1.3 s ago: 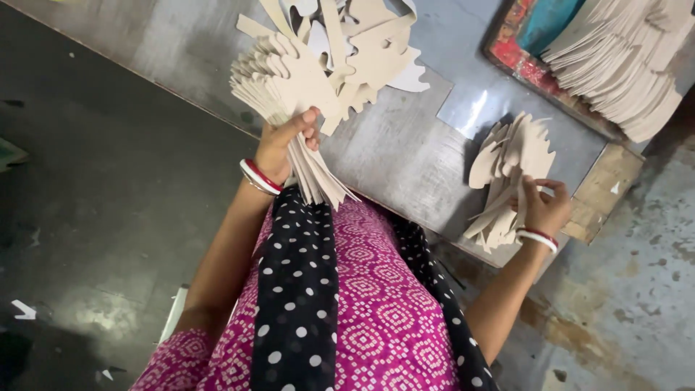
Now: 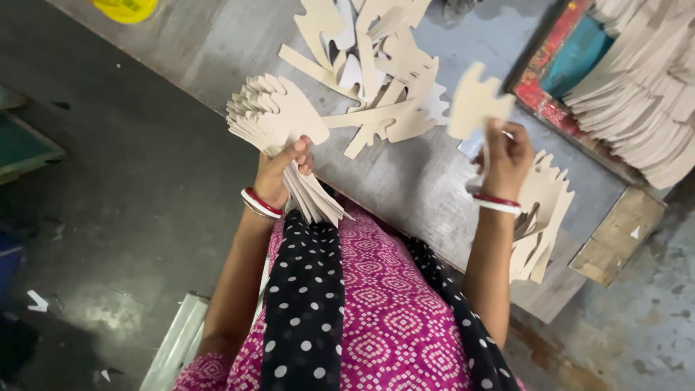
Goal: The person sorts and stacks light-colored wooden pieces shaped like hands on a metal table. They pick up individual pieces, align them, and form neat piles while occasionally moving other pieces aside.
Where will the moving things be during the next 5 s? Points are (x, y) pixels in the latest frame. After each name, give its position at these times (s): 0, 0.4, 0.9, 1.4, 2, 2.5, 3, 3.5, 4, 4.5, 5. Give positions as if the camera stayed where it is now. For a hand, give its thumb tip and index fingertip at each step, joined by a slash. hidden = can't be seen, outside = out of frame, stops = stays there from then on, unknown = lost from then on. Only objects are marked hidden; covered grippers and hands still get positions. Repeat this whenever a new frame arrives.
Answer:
bunch of beige hand-shaped cutouts: (282, 130) (331, 120) (318, 126) (298, 121) (334, 120) (344, 131) (307, 126) (261, 120) (267, 124) (301, 121) (265, 125)
small beige cutout: (478, 103) (423, 64) (423, 64) hidden hidden hidden hidden hidden hidden hidden hidden
beige long-tailed cutout: (410, 112) (410, 112) (418, 117) (468, 136) (358, 100) (358, 122) hidden hidden hidden hidden hidden
beige long-tailed cutout: hidden hidden hidden hidden hidden (381, 97) (332, 101) (263, 94) (275, 101) hidden hidden
beige long-tailed cutout: hidden hidden hidden hidden hidden hidden (396, 55) (396, 55) (391, 66) (310, 84) (256, 104)
left hand: (301, 144)/(303, 137) (349, 140)/(349, 131) (339, 140)/(341, 136) (322, 131)/(325, 122) (352, 126)/(357, 116) (364, 146)/(364, 133) (323, 127)/(334, 120) (277, 119)/(284, 112) (289, 129)/(293, 121) (311, 121)/(329, 116) (283, 129)/(291, 119)
right hand: (499, 127)/(498, 131) (556, 210)/(564, 217) (396, 136)/(405, 114) (461, 156)/(494, 133) (362, 170)/(361, 156) (386, 111)/(377, 111) (348, 153)/(328, 128) (354, 163)/(346, 151) (395, 110)/(393, 94) (347, 140)/(333, 115) (320, 172)/(299, 151)

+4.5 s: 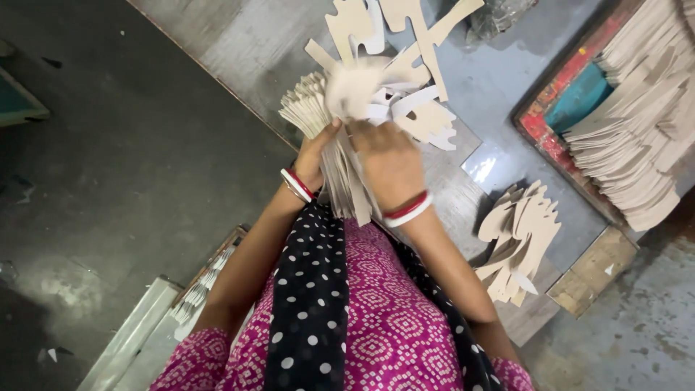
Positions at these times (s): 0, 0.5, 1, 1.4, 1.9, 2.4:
bunch of beige hand-shaped cutouts: (324, 122) (288, 120) (223, 124) (230, 135) (245, 123) (263, 117)
beige long-tailed cutout: (354, 87) (295, 97) (210, 102) (217, 113) hidden hidden
beige long-tailed cutout: (350, 24) (350, 24) (350, 24) (351, 28) outside (267, 90)
left hand: (334, 123)/(351, 121) (306, 126)/(314, 118) (243, 127)/(248, 120) (249, 136)/(253, 127) (267, 129)/(275, 118) (280, 124)/(293, 111)
right hand: (370, 146)/(361, 120) (340, 173)/(324, 150) (328, 132)/(331, 130) (350, 67)/(356, 52) (355, 10)/(354, 11) (291, 142)/(312, 143)

